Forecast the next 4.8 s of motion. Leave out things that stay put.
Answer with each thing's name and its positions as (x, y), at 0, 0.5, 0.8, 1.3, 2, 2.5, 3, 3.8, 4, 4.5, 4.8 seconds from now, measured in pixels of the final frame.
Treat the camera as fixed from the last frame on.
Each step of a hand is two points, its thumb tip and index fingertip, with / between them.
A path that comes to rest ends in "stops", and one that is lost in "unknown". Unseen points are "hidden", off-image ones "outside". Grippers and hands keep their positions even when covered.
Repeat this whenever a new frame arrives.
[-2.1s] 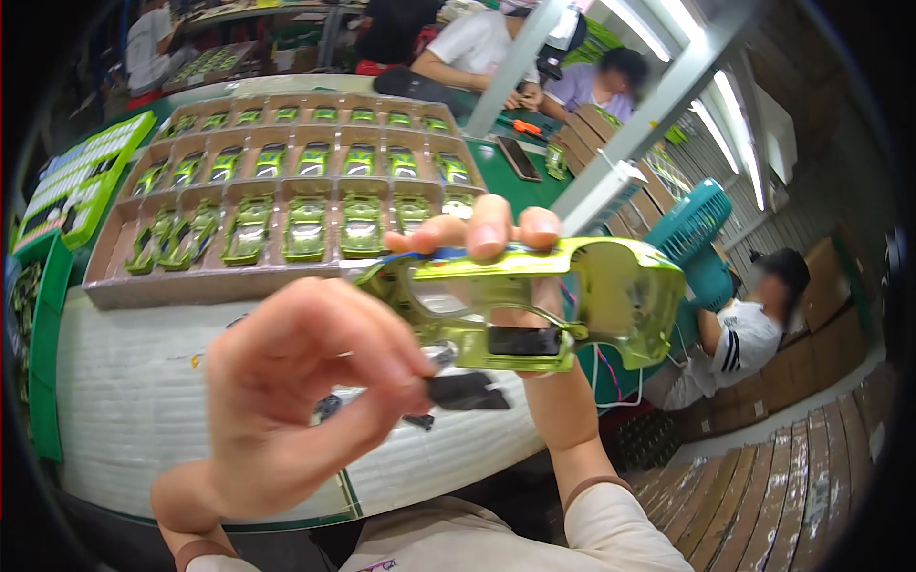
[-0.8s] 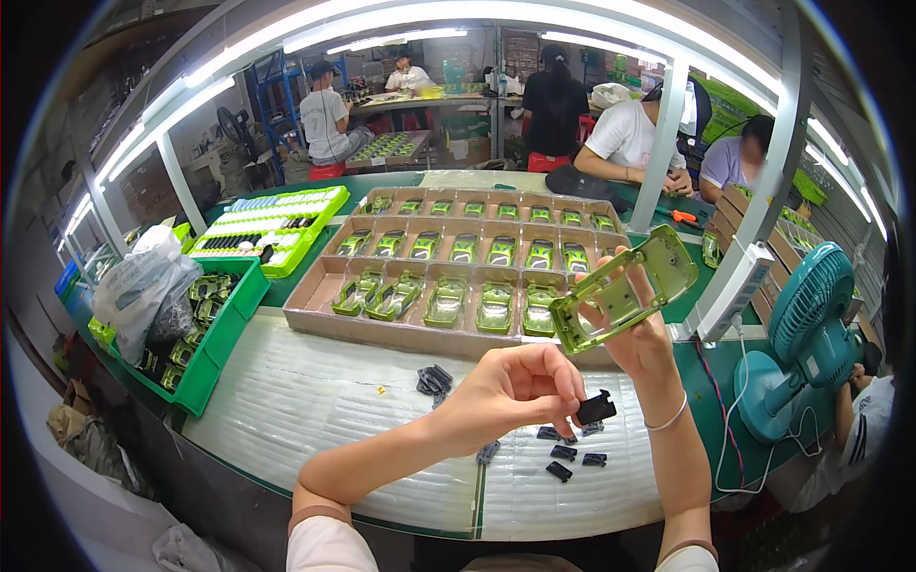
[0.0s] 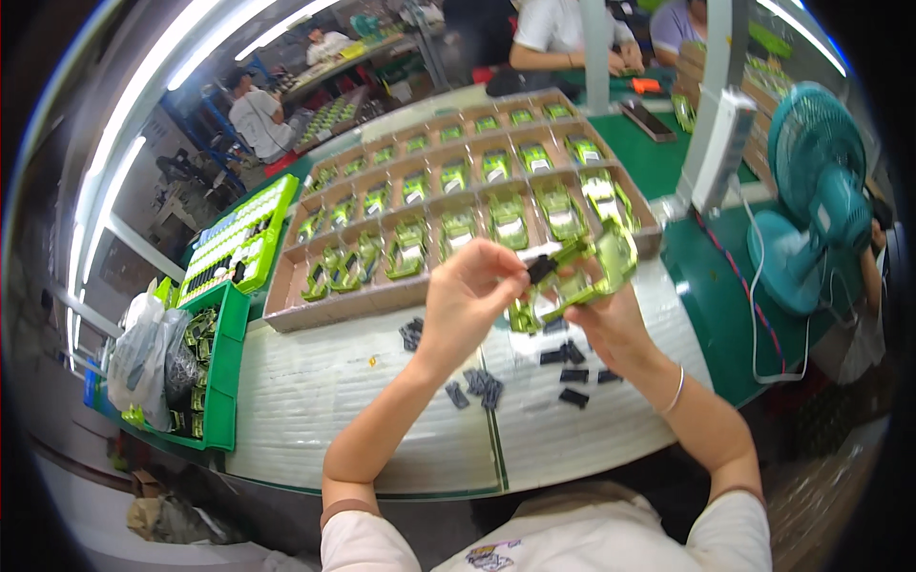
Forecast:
green toy car body shell: (575, 276) (568, 284) (564, 288) (582, 261) (577, 266) (581, 264) (575, 272) (549, 316) stops
small black plastic door panel: (540, 267) (541, 272) (548, 276) (491, 299) (467, 306) stops
small black plastic door panel: hidden hidden hidden hidden hidden (421, 326) (453, 285) (530, 309) (526, 309) (522, 305) (531, 297)
left hand: (524, 277)/(518, 266) (528, 281)/(522, 269) (528, 289)/(529, 274) (474, 298)/(480, 287) (439, 300)/(452, 293) (419, 319)/(417, 312) (438, 293)/(437, 287) (500, 316)/(528, 299) (505, 318)/(528, 299) (519, 317)/(508, 299) (527, 310)/(509, 310)
right hand: (559, 312)/(571, 252) (552, 324)/(560, 250) (545, 331)/(556, 255) (566, 298)/(582, 240) (564, 304)/(575, 251) (570, 303)/(578, 240) (586, 288)/(573, 243) (575, 299)/(533, 289) (569, 306)/(533, 289) (552, 331)/(533, 294) (554, 339)/(537, 290)

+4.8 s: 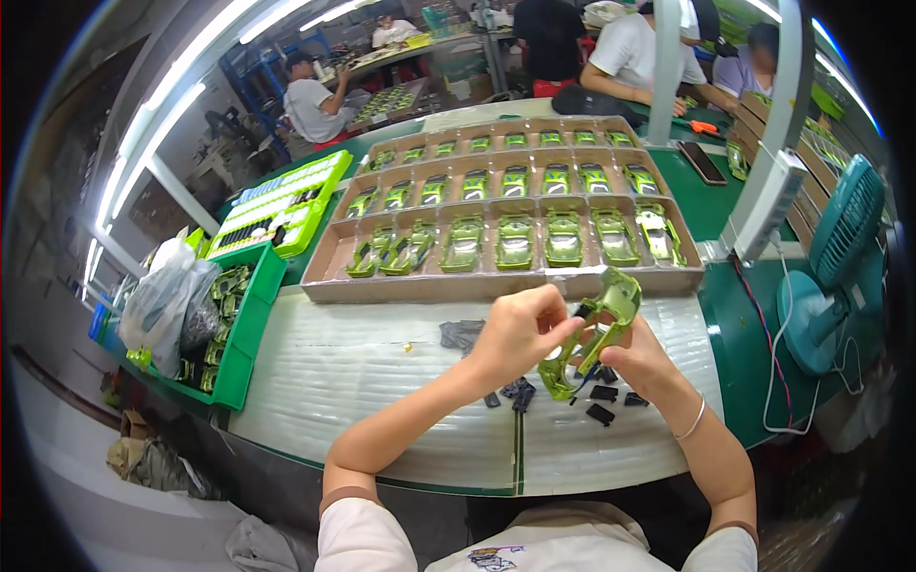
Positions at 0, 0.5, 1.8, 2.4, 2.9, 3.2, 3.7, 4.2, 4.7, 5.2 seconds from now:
green toy car body shell: (590, 333) (613, 321) (645, 290) (644, 287) (636, 293) (625, 298) (600, 315) (597, 328) stops
small black plastic door panel: (582, 312) (581, 311) (515, 341) hidden hidden hidden hidden hidden hidden hidden
small black plastic door panel: hidden hidden hidden hidden hidden (510, 379) (559, 301) (582, 317) (587, 313) (584, 310)
left hand: (576, 323)/(559, 320) (570, 315)/(574, 305) (513, 332)/(514, 328) (485, 345)/(478, 313) (489, 342)/(495, 327) (505, 381)/(510, 369) (552, 310)/(543, 308) (579, 322)/(568, 318) (582, 318)/(575, 307) (585, 316)/(581, 303)
right hand: (599, 355)/(588, 307) (596, 361)/(601, 285) (626, 326)/(658, 251) (628, 322)/(657, 250) (620, 327)/(636, 266) (613, 331)/(625, 276) (589, 354)/(603, 287) (580, 363)/(593, 306) (567, 370)/(596, 311) (572, 369)/(600, 311)

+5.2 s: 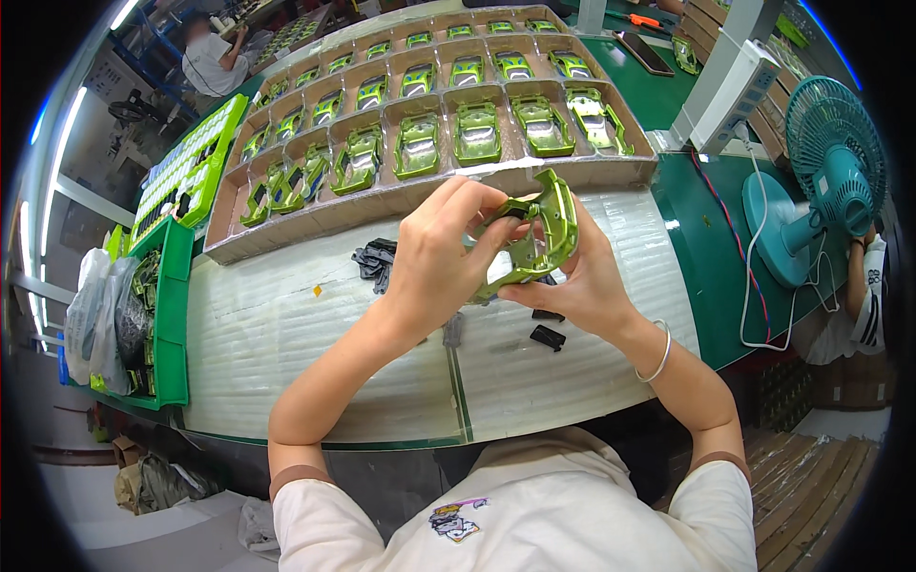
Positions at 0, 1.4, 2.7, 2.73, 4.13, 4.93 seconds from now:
green toy car body shell: (518, 237) (462, 277) (502, 280) (514, 272) (552, 215) (520, 263)
left hand: (509, 223)/(501, 207) (495, 256)/(484, 227) (519, 263)/(516, 220) (522, 258)/(519, 211) (530, 265)/(502, 283) (512, 253)/(515, 272)
right hand: (499, 292)/(527, 214) (518, 272)/(528, 235) (543, 255)/(537, 231) (554, 246)/(542, 225) (553, 233)/(544, 213) (528, 290)/(517, 295)

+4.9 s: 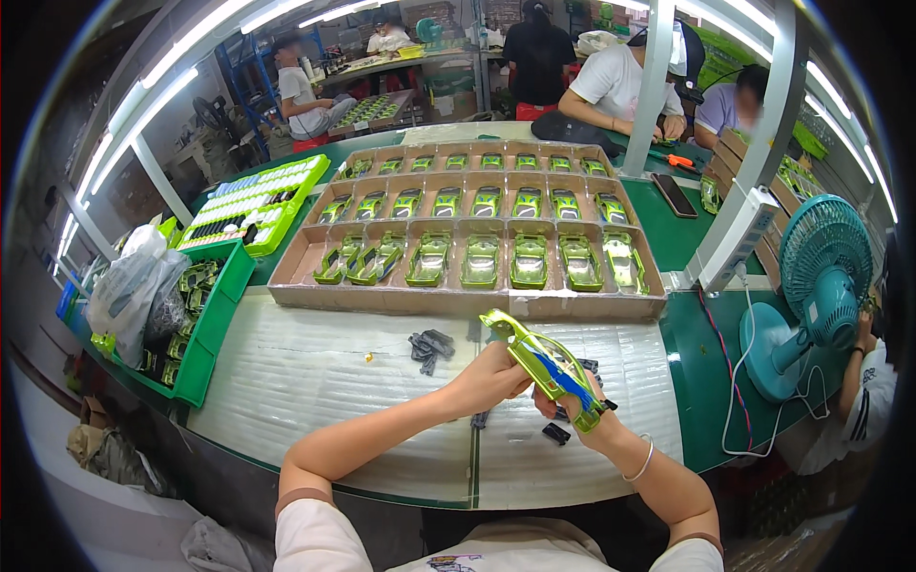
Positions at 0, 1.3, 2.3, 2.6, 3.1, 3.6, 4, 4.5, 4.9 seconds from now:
green toy car body shell: (547, 369) (552, 364) (528, 335) (567, 322) (588, 322) (579, 326) (569, 323) (523, 359) (494, 416)
left hand: (542, 361)/(541, 376) (551, 353)/(550, 371) (513, 323)/(494, 346) (501, 288)/(502, 325) (523, 327)/(525, 348) (526, 331)/(530, 350) (520, 325)/(529, 335) (520, 365)/(524, 352) (502, 395)/(496, 374)
right hand: (552, 388)/(539, 395) (549, 373)/(547, 400) (580, 343)/(538, 327) (592, 333)/(537, 327) (634, 318)/(540, 331) (626, 320)/(535, 334) (600, 361)/(545, 320) (519, 417)/(542, 333) (522, 426)/(543, 387)

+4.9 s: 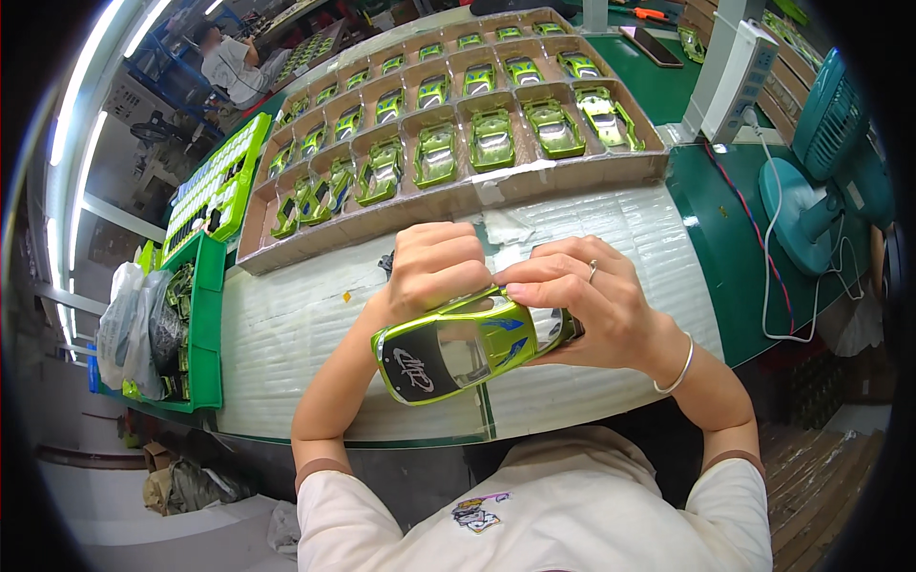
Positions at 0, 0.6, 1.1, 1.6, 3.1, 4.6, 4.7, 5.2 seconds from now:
green toy car body shell: (469, 343) (479, 311) (457, 196) (262, 216) (263, 227) stops
green toy car body shell: (608, 120) (608, 120) (608, 120) (608, 120) (583, 191) (586, 274) (575, 286) (562, 306)
small black plastic door panel: hidden hidden hidden hidden hidden (558, 302) (565, 311) (577, 332)
left hand: (485, 308)/(469, 285) (499, 284)/(487, 259) (520, 237)/(477, 149) (274, 212)/(250, 212) (518, 255)/(512, 242) (509, 323)/(527, 302) (523, 319)/(540, 294) (529, 339)/(556, 312)
right hand: (515, 344)/(523, 294) (517, 341)/(533, 268) (522, 286)/(549, 184) (545, 254)/(546, 192) (644, 178)/(550, 153) (541, 340)/(577, 241) (536, 345)/(567, 257) (535, 350)/(568, 288)

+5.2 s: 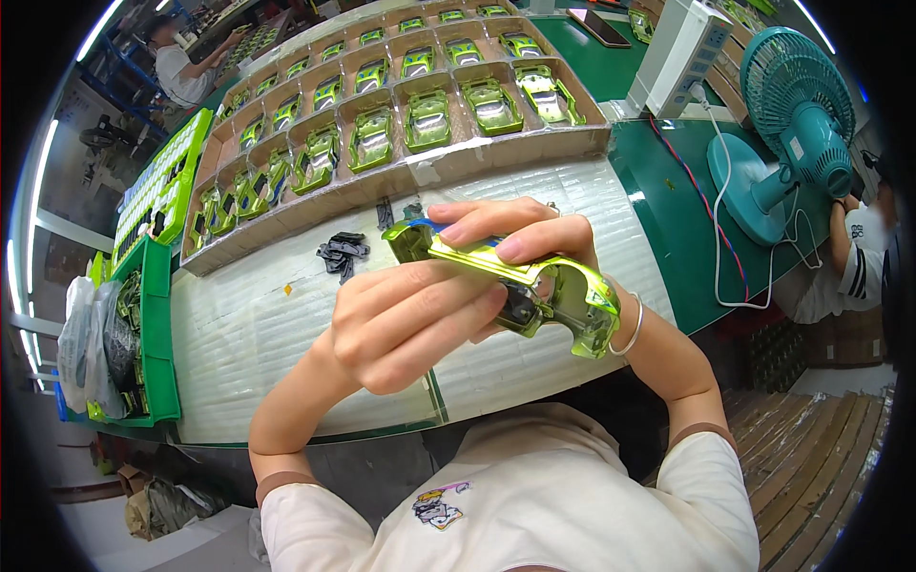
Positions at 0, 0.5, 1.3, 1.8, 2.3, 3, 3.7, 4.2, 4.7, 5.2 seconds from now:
green toy car body shell: (504, 283) (507, 295) (487, 223) (483, 229) (482, 232) (469, 246) (432, 261) (433, 285) (440, 303) (439, 302)
small black plastic door panel: hidden hidden (461, 196) (466, 207) (471, 210) (468, 223) hidden hidden hidden hidden
left hand: (468, 317)/(493, 287) (473, 325)/(498, 296) (437, 238)/(469, 201) (444, 226)/(444, 213) (450, 226)/(450, 214) (455, 223)/(448, 192) (441, 219)/(439, 194) (462, 253)/(447, 230) (475, 270)/(457, 252) (468, 274)/(451, 249)
right hand: (475, 328)/(501, 259) (472, 332)/(499, 273) (459, 268)/(457, 214) (442, 293)/(464, 211) (436, 301)/(459, 216) (431, 303)/(467, 215) (442, 301)/(461, 184) (468, 252)/(472, 223) (470, 270)/(480, 251) (469, 270)/(477, 243)

